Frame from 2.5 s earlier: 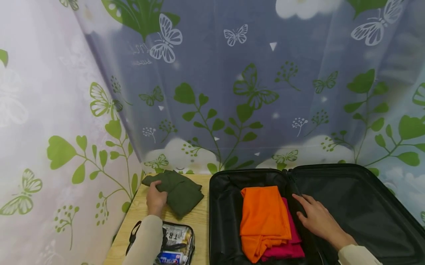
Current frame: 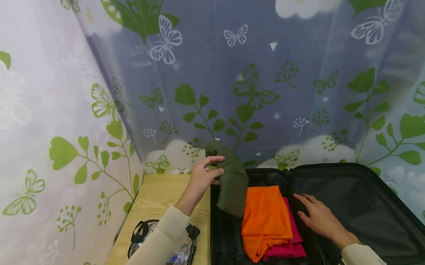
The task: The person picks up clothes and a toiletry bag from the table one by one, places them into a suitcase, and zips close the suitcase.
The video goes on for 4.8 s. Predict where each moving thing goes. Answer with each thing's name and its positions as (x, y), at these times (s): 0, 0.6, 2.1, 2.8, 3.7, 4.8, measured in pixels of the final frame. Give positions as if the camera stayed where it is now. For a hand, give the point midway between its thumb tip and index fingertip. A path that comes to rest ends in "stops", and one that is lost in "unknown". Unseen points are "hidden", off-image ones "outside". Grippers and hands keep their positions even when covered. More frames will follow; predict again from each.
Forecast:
dark green folded garment: (231, 180) (263, 190) (272, 218) stops
clear travel toiletry bag: (177, 252) (177, 252) (177, 252) (177, 252) (177, 252) (166, 244)
left hand: (224, 163) (255, 172) (259, 197) (238, 191) (202, 195) (177, 224)

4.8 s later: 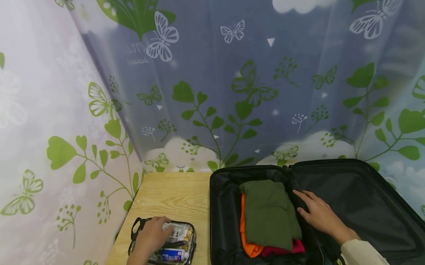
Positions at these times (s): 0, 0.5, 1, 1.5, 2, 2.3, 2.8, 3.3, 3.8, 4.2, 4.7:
clear travel toiletry bag: (165, 242) (164, 240) (173, 226) (177, 222) (177, 222) (177, 222) (180, 219) (179, 214) (176, 203) (188, 197) (209, 194)
left hand: (176, 222) (180, 220) (189, 210) (179, 204) (159, 206) (162, 210) (167, 207) (165, 202) (161, 194) (173, 186) (193, 182)

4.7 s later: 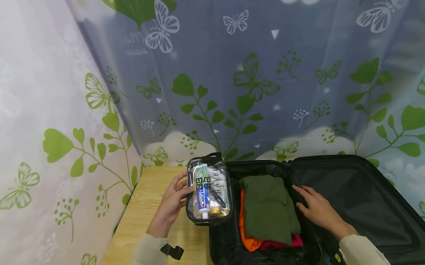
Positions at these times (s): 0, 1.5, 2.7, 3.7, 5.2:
clear travel toiletry bag: (209, 189) (238, 201) (235, 210) (197, 204) (197, 204)
blue suitcase with black lining: (301, 212) (301, 212) (301, 212) (301, 212) (289, 211)
left hand: (192, 177) (222, 184) (226, 187) (214, 192) (200, 190)
right hand: (290, 192) (290, 192) (290, 192) (290, 192) (275, 189)

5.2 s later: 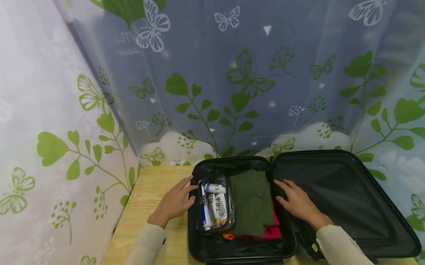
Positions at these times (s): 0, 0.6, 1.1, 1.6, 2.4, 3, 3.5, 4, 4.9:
blue suitcase with black lining: (286, 208) (274, 207) (267, 208) (262, 209) stops
left hand: (197, 189) (186, 190) (178, 191) (174, 192) stops
right hand: (272, 186) (259, 187) (251, 187) (250, 186) (301, 180) (329, 182) (330, 189) stops

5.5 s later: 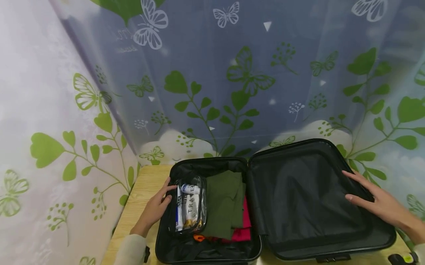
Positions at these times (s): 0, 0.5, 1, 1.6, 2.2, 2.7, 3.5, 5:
blue suitcase with black lining: (264, 205) (265, 202) (264, 200) (264, 196) (258, 193) (254, 192) (256, 195) (239, 198)
left hand: (176, 187) (175, 187) (175, 187) (175, 187) (175, 188) (176, 186) (192, 185) (190, 184)
right hand: (337, 178) (345, 167) (343, 161) (326, 154) (294, 153) (283, 155) (254, 166) (197, 223)

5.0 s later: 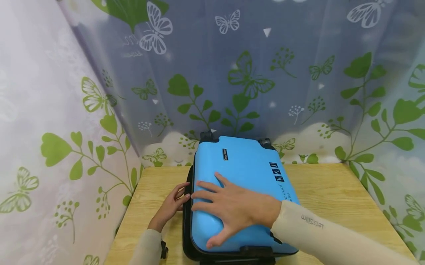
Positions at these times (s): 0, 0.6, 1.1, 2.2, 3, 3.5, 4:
left hand: (192, 185) (190, 185) (191, 185) (191, 185) (192, 180) (193, 177) (189, 175)
right hand: (200, 220) (193, 228) (192, 230) (249, 196) (280, 164) (278, 171) (274, 170)

